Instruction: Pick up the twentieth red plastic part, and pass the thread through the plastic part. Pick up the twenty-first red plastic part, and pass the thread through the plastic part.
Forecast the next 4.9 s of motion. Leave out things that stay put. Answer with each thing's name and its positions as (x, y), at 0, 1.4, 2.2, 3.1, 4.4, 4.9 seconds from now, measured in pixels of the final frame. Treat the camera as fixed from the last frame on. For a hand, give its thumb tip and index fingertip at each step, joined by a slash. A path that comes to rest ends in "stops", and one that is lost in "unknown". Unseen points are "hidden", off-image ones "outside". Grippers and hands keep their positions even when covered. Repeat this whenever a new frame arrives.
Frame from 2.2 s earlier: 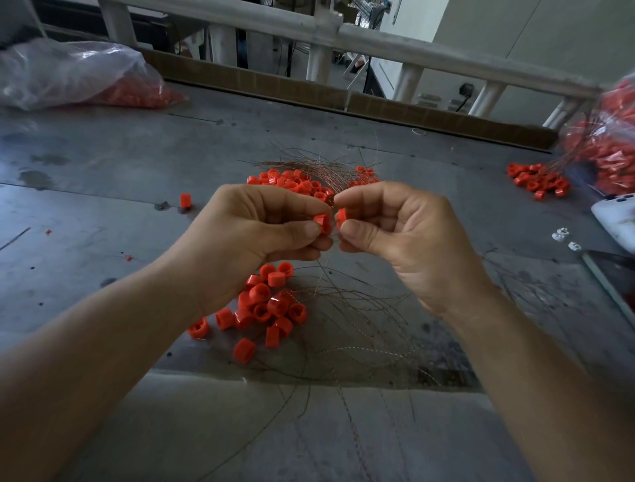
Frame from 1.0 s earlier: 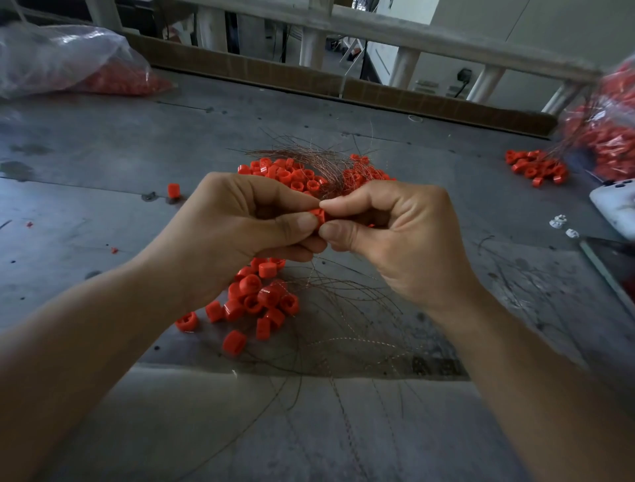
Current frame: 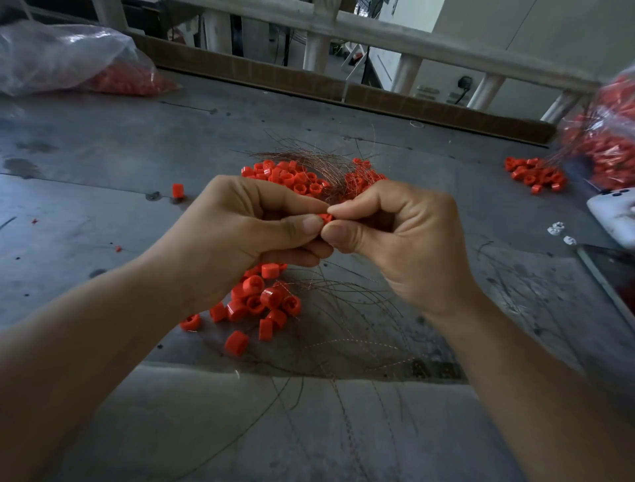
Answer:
thin twisted wire thread: (332, 266) (332, 294) (320, 203) hidden hidden hidden
left hand: (323, 237)/(346, 221) (340, 234)/(353, 204) (301, 230)/(297, 190) (303, 241)/(302, 232) (173, 194)/(194, 171) (277, 191)/(271, 197)
right hand: (319, 227)/(322, 208) (291, 247)/(297, 228) (354, 209)/(345, 212) (328, 244)/(311, 235) (352, 204)/(348, 203) (351, 205)/(342, 199)

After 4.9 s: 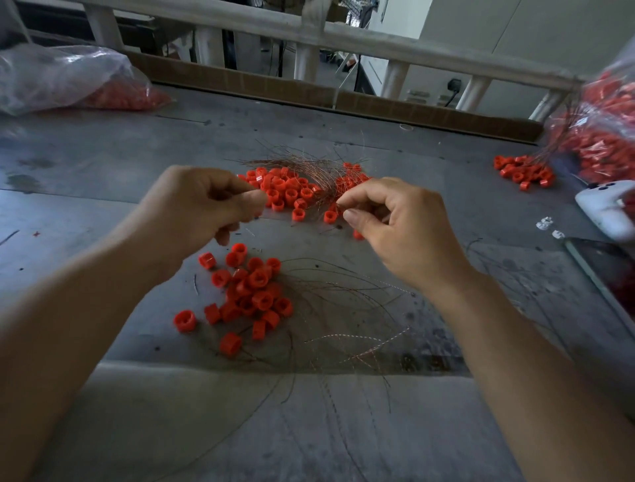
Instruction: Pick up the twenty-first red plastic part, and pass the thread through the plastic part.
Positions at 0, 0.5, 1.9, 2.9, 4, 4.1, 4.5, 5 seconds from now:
red plastic cap: hidden (293, 212) (306, 207) (311, 218) (313, 225) (316, 227) stops
thin twisted wire thread: (335, 205) (332, 197) (324, 217) (328, 229) (341, 253) (343, 255) (348, 259) (347, 259)
left hand: (270, 198)/(265, 204) (285, 238)/(312, 209) (291, 223)/(323, 195) (298, 238)/(331, 215) (309, 243)/(331, 225) (310, 246)/(334, 227) (303, 247)/(334, 230) (313, 249)/(334, 231)
right hand: (343, 209)/(333, 203) (331, 195)/(331, 198) (317, 221)/(321, 225) (312, 247)/(342, 221) (379, 209)/(376, 205) (373, 213)/(371, 205) (379, 218)/(377, 214) (382, 215)/(376, 213)

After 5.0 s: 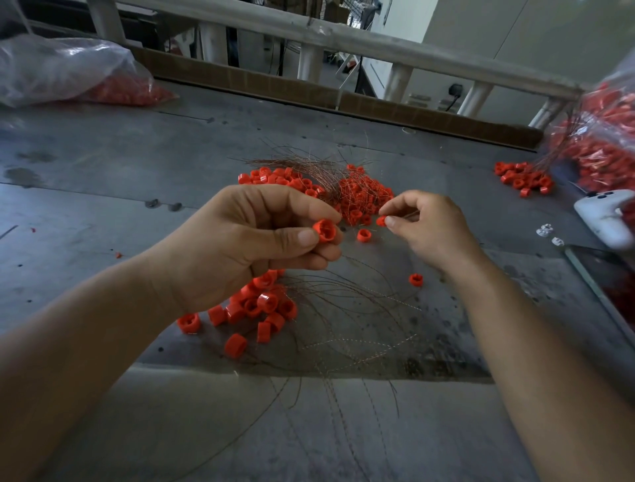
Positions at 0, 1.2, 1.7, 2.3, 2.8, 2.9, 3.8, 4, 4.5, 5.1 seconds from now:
red plastic cap: (324, 231) (316, 219) (312, 220) (314, 227) (313, 228) (313, 227) (317, 222) (318, 226) hidden hidden
small red plastic insert: (382, 221) (337, 213) (320, 220) (320, 226) (319, 226) (318, 226) (322, 222) (323, 225) hidden hidden
thin twisted wire thread: (353, 259) (349, 256) (342, 259) (343, 267) (342, 268) (340, 267) (343, 265) (342, 268) (335, 286) (340, 289)
left hand: (319, 249)/(341, 231) (306, 235)/(332, 217) (309, 235)/(329, 221) (311, 238)/(339, 215) (308, 240)/(331, 216) (310, 240)/(331, 219) (309, 236)/(337, 217) (312, 240)/(333, 218) (336, 234)/(339, 198) (342, 252)/(348, 190)
right hand: (384, 216)/(379, 215) (337, 225)/(327, 198) (309, 240)/(310, 211) (308, 237)/(311, 214) (307, 237)/(311, 215) (306, 237)/(307, 217) (308, 232)/(312, 202) (309, 235)/(313, 207) (300, 233)/(304, 231) (306, 249)/(304, 245)

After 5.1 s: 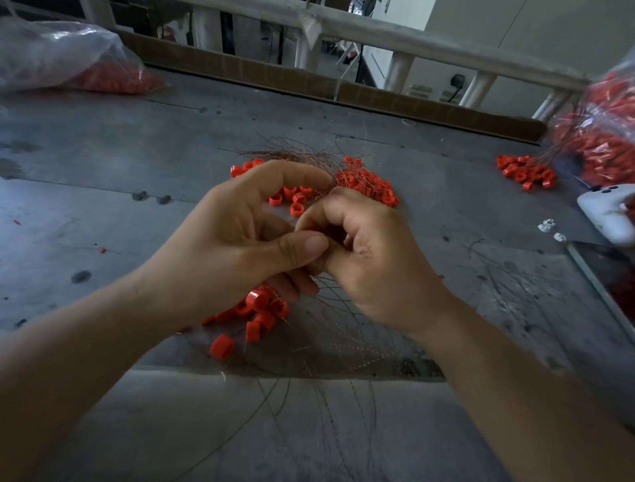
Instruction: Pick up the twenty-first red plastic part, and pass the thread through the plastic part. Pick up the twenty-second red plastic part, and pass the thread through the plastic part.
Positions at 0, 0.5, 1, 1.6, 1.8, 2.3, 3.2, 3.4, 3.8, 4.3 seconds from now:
red plastic cap: hidden hidden hidden hidden hidden (264, 196) (262, 220) (266, 218) (277, 215) (288, 221)
thin twisted wire thread: (329, 288) (299, 208) (303, 208) (303, 258) hidden hidden hidden hidden hidden hidden
left hand: (330, 249)/(339, 183) (288, 208)/(311, 181) (277, 201)/(273, 180) (273, 211)/(285, 202) (249, 193)/(272, 134) (243, 200)/(277, 137) (265, 220)/(267, 211) (256, 209)/(261, 209) (287, 227)/(300, 206) (306, 235)/(307, 219)
right hand: (296, 246)/(293, 242) (290, 231)/(290, 193) (317, 217)/(319, 227) (301, 264)/(316, 273) (308, 248)/(317, 259) (316, 231)/(324, 245) (362, 186)/(370, 203) (366, 194)/(370, 206) (344, 216)/(328, 188) (352, 220)/(332, 189)

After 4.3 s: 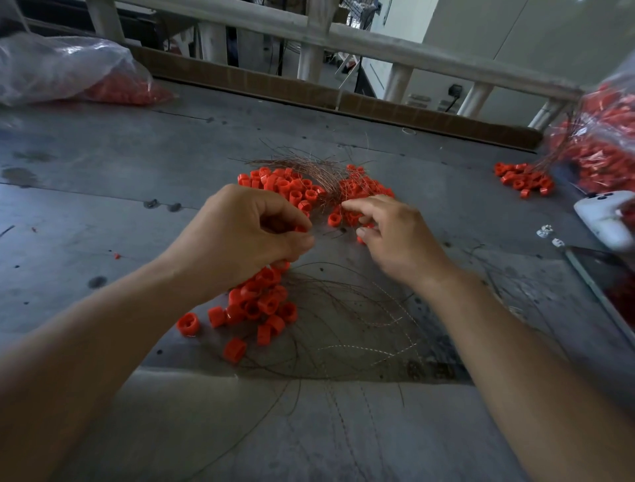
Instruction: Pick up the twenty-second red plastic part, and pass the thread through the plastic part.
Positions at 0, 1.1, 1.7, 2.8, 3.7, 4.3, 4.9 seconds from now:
red plastic cap: (301, 230) (313, 239) (307, 231) (403, 238) (321, 187) (314, 215) (313, 216)
thin twisted wire thread: hidden (338, 217) (441, 141) (438, 158) (442, 145) (339, 213) (331, 224)
left hand: (318, 243)/(320, 228) (332, 256)/(341, 231) (320, 247)/(333, 220) (408, 242)/(420, 227) (329, 211)/(337, 178) (313, 242)/(334, 211) (326, 247)/(330, 215)
right hand: (358, 228)/(339, 198) (341, 218)/(337, 213) (454, 138)/(452, 128) (446, 147)/(446, 133) (451, 144)/(462, 128) (332, 219)/(336, 215) (326, 226)/(330, 229)

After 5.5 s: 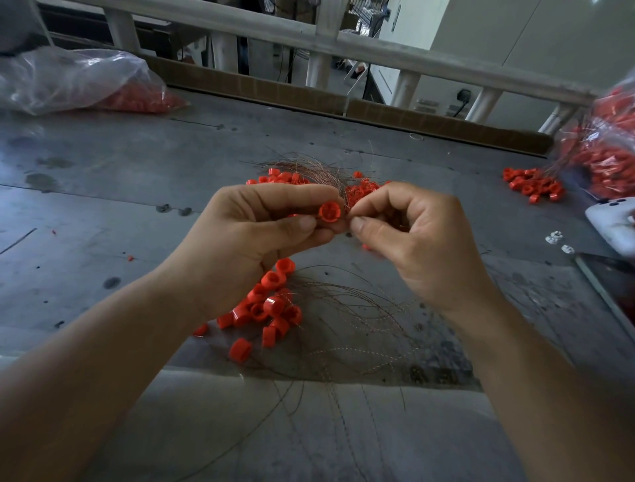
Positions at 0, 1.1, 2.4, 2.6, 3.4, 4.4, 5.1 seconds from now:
red plastic cap: (330, 211) (326, 212) (320, 207) (319, 217) (326, 229) (321, 232) (328, 234)
small red plastic insert: hidden hidden (389, 219) (374, 213) (359, 215) (328, 231) (333, 234)
thin twisted wire thread: (347, 219) (345, 231) (348, 252) (347, 261) (344, 269) (340, 274) (345, 281)
left hand: (313, 231)/(340, 196) (317, 230)/(342, 208) (309, 227)/(333, 207) (311, 236)/(330, 214) (318, 244)/(342, 225) (321, 245)/(334, 223) (327, 247)/(348, 238)
right hand: (342, 220)/(343, 222) (346, 238)/(356, 227) (383, 213)/(385, 215) (370, 218)/(365, 204) (353, 212)/(344, 208) (318, 245)/(319, 221) (324, 242)/(325, 214)

